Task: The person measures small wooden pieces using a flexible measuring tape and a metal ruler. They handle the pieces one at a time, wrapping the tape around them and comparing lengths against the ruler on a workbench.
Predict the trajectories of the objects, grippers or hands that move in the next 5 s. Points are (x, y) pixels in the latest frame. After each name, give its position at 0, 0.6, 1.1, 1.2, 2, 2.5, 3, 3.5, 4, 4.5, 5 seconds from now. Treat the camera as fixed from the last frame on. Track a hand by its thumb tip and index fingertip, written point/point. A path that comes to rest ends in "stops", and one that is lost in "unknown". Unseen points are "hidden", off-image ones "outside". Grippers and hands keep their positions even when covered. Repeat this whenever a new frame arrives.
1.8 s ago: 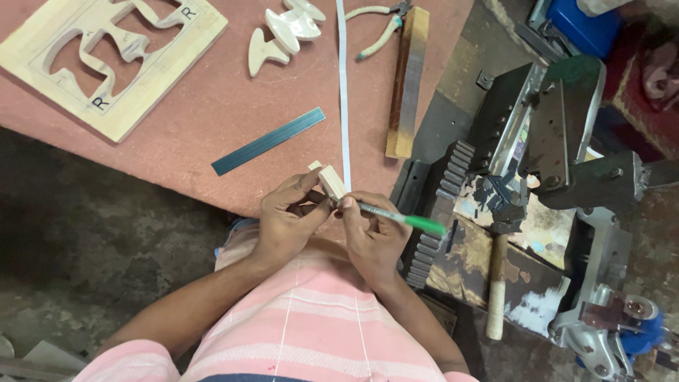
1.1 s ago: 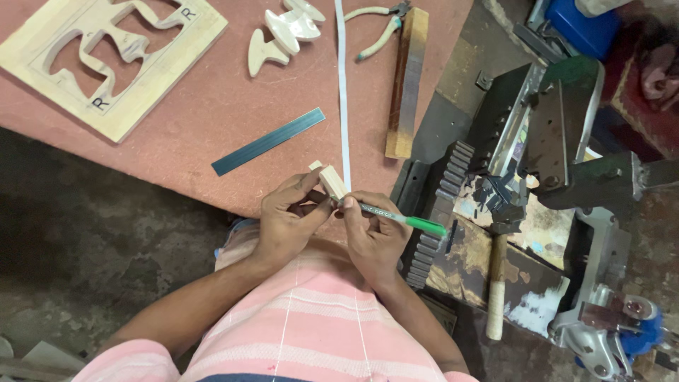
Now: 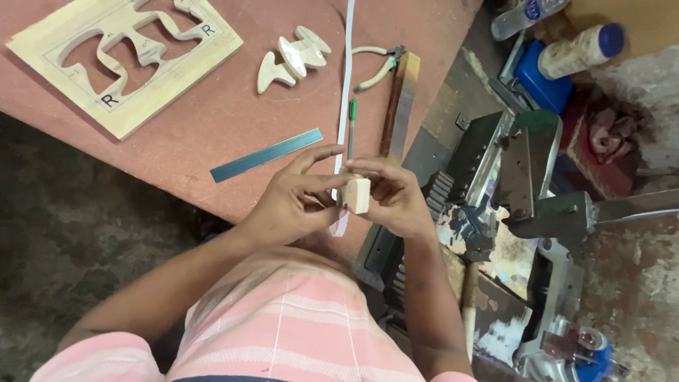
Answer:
small curved wooden piece: (356, 194) (386, 177) (386, 186) (382, 191) (386, 208) (398, 223) (403, 249) (402, 243) (386, 251) (377, 251) (369, 253)
white flexible measuring tape: (344, 106) (331, 110) (321, 110) (321, 109) (302, 122) (303, 124) (432, 104) (446, 112) (414, 118) (385, 117) (368, 114)
left hand: (337, 209)/(354, 179) (361, 205)/(358, 188) (351, 206)/(351, 195) (348, 206)/(347, 197) (354, 233)/(350, 218) (362, 245)/(358, 233) (368, 252)/(370, 223) (365, 250)/(372, 221) (355, 264)/(378, 227) (358, 254)/(373, 225) (376, 286)/(369, 225)
right hand: (352, 205)/(353, 167) (372, 190)/(388, 171) (371, 196)/(389, 179) (364, 200)/(385, 185) (373, 217)/(387, 194) (391, 233)/(404, 211) (390, 243)/(419, 229) (379, 245)/(409, 233) (356, 257)/(385, 239) (357, 253)/(370, 238) (356, 265)/(366, 235)

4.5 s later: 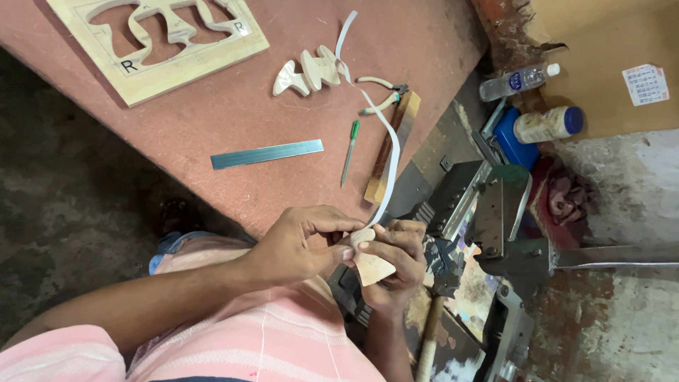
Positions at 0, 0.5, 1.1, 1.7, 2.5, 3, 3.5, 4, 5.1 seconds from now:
white flexible measuring tape: (393, 133) (379, 126) (397, 111) (460, 175) (430, 155) (420, 165) (419, 150) (413, 161) (402, 158)
left hand: (352, 256)/(368, 230) (366, 288)/(367, 228) (354, 274)/(360, 215) (349, 273)/(356, 214) (357, 273)/(359, 212) (359, 273)/(359, 211) (359, 273)/(356, 212) (359, 276)/(357, 214) (353, 273)/(353, 214)
right hand: (346, 256)/(363, 242) (345, 268)/(360, 239) (360, 275)/(398, 205) (364, 281)/(374, 223) (334, 246)/(366, 232) (333, 245)/(366, 230) (335, 251)/(363, 231) (336, 247)/(363, 232) (329, 246)/(361, 230)

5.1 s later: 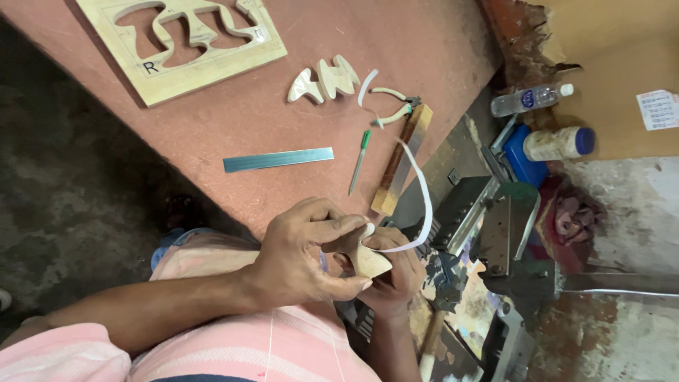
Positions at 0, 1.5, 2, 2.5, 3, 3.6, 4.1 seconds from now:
small curved wooden piece: (367, 256) (401, 261) (378, 249) (381, 221) (379, 214) (376, 213) (370, 202)
white flexible measuring tape: (417, 170) (439, 183) (438, 175) (445, 142) (394, 140) (387, 139) (363, 126)
left hand: (360, 282)/(363, 223) (356, 301)/(391, 233) (363, 235)/(385, 204) (371, 232)/(379, 207) (365, 217)/(366, 197) (366, 212)/(367, 192) (359, 201)/(354, 167)
right hand: (336, 253)/(369, 239) (370, 249)/(386, 243) (364, 261)/(382, 239) (372, 238)/(380, 209) (373, 261)/(385, 238) (385, 232)/(420, 224) (364, 234)/(364, 238)

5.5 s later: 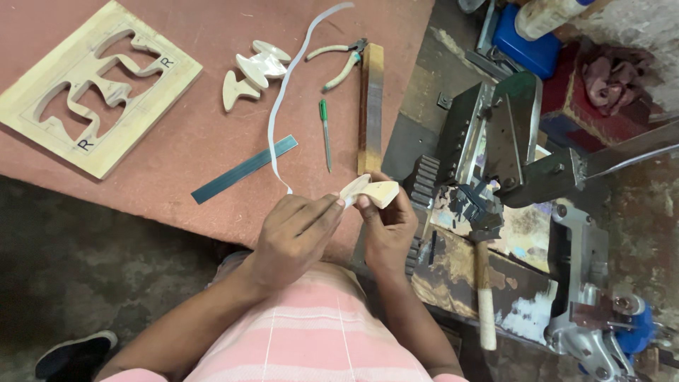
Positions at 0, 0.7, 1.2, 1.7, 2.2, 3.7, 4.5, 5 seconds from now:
small curved wooden piece: (368, 192) (369, 195) (369, 200) (371, 206) (359, 205) (354, 222) (339, 250) (325, 257)
white flexible measuring tape: (273, 119) (272, 119) (272, 121) (268, 121) (264, 116) (295, 144) (318, 104) (296, 129)
left hand: (336, 217)/(340, 199) (336, 218)/(338, 197) (335, 221)/(339, 201) (336, 224)/(333, 204) (325, 217)/(324, 205) (311, 248)/(299, 237) (309, 248)/(322, 230) (312, 240)/(321, 231)
right hand: (361, 197)/(372, 174) (355, 205)/(375, 177) (352, 208)/(371, 184) (349, 214)/(368, 193) (342, 216)/(371, 187) (341, 230)/(361, 214) (325, 254)/(338, 242) (321, 263)/(323, 247)

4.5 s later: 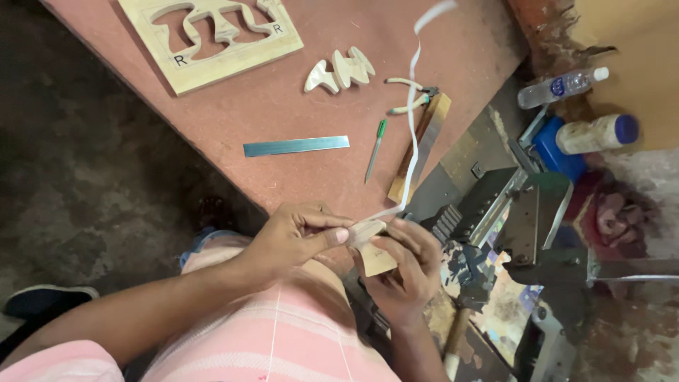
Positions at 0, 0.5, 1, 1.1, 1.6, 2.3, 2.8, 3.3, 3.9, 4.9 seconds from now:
small curved wooden piece: (370, 247) (354, 249) (354, 248) (355, 248) (357, 234) (360, 240) (353, 260) (353, 275) stops
white flexible measuring tape: (412, 117) (380, 129) (358, 121) (349, 121) (369, 109) (367, 119) (373, 146) (392, 169) (395, 179) (425, 193)
left hand: (344, 235)/(358, 225) (348, 229)/(358, 226) (345, 228)/(353, 223) (345, 231)/(354, 222) (360, 258)/(358, 210) (361, 265)/(354, 221) (348, 278)/(353, 241) (354, 288)/(358, 251) (352, 288)/(353, 250) (358, 283)/(357, 263)
right hand: (356, 247)/(378, 239) (346, 254)/(360, 238) (346, 256)/(357, 237) (344, 257)/(359, 236) (363, 250)/(365, 223) (364, 249)/(364, 224) (372, 250)/(371, 235) (361, 272)/(368, 261) (363, 273)/(362, 265) (360, 285)/(359, 271)

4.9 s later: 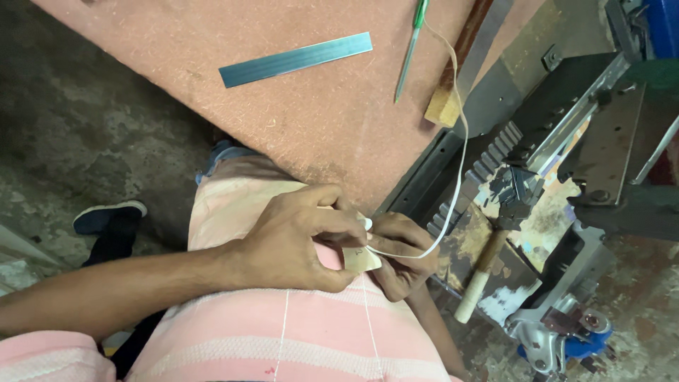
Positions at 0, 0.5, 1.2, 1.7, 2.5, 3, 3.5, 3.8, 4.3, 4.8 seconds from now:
white flexible measuring tape: (466, 133) (463, 139) (490, 164) (499, 201) (478, 187) (479, 165) (493, 152) (458, 147) (437, 143) (454, 138)
left hand: (363, 269)/(361, 240) (353, 273)/(362, 246) (360, 274)/(364, 222) (350, 280)/(368, 233) (349, 281)/(370, 239) (352, 279)/(368, 241) (349, 279)/(368, 240) (354, 278)/(369, 237) (350, 281)/(367, 236) (351, 271)/(360, 221)
right hand: (370, 255)/(367, 239) (368, 240)/(376, 221) (362, 244)/(375, 232) (366, 250)/(368, 237) (379, 250)/(389, 248) (376, 251)/(380, 247) (395, 260)/(378, 248) (389, 254)/(376, 248) (377, 296)/(372, 251) (342, 272)/(368, 232)

